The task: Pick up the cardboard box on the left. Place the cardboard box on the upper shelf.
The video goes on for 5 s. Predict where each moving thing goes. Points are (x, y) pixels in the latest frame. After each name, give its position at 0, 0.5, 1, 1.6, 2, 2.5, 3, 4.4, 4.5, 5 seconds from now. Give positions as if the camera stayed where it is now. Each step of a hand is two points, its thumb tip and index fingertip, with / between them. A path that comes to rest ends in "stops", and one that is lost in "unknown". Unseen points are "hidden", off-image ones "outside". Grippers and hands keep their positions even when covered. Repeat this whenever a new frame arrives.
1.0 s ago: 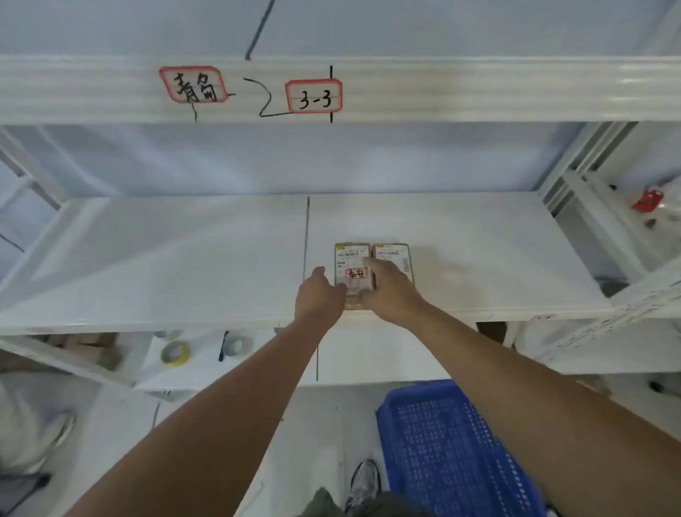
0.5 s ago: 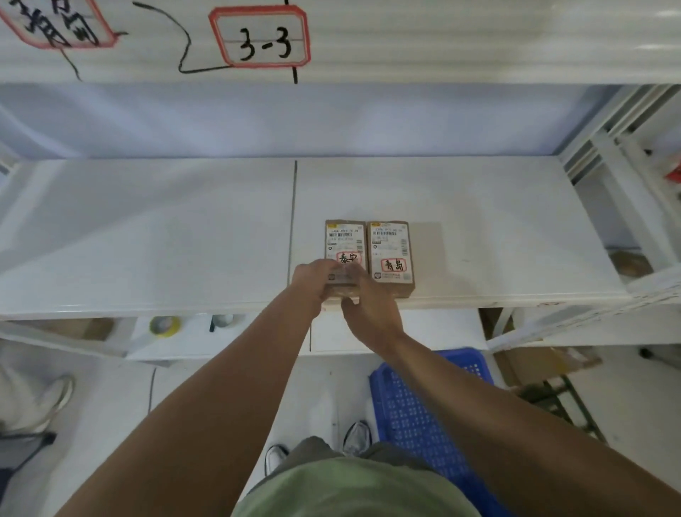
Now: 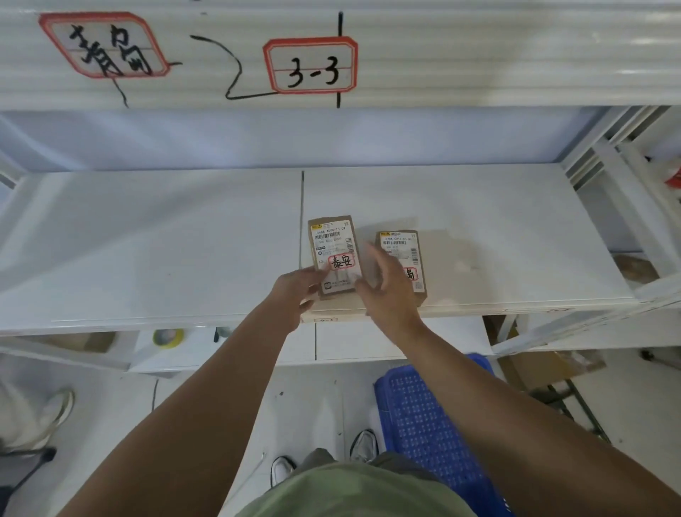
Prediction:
cardboard box labeled 泰安: (335, 256) (282, 243) (250, 273) (110, 323) outside hidden outside outside stops
left hand: (332, 267)/(329, 274) (265, 259)/(276, 251) (219, 292)/(236, 272) (69, 378)/(59, 356) outside unknown
right hand: (354, 276)/(367, 241) (303, 270)/(306, 246) (273, 308)/(280, 275) (183, 344)/(191, 295) outside unknown

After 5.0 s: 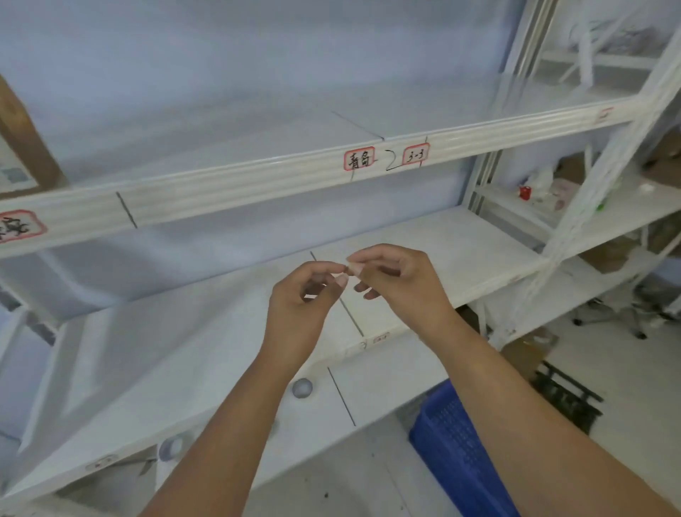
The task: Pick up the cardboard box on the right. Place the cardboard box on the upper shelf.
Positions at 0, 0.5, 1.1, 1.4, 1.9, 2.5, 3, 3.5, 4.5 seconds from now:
cardboard box labeled 青岛: (417, 282) (417, 282) (417, 282) (415, 278) (421, 257) (432, 247) (392, 212) (361, 67) (345, 76)
left hand: (340, 279)/(346, 274) (436, 277)/(437, 268) (414, 288)/(398, 291) (412, 283)/(405, 285) (419, 267)/(406, 261) (429, 268)/(405, 255) (383, 241)/(359, 226) (355, 103)/(320, 78) (359, 137)/(305, 112)
right hand: (357, 268)/(352, 266) (481, 266)/(474, 261) (431, 282)/(435, 267) (422, 280)/(422, 276) (438, 268)/(432, 256) (455, 257)/(447, 244) (420, 231)/(409, 207) (388, 104)/(386, 66) (366, 133)/(358, 86)

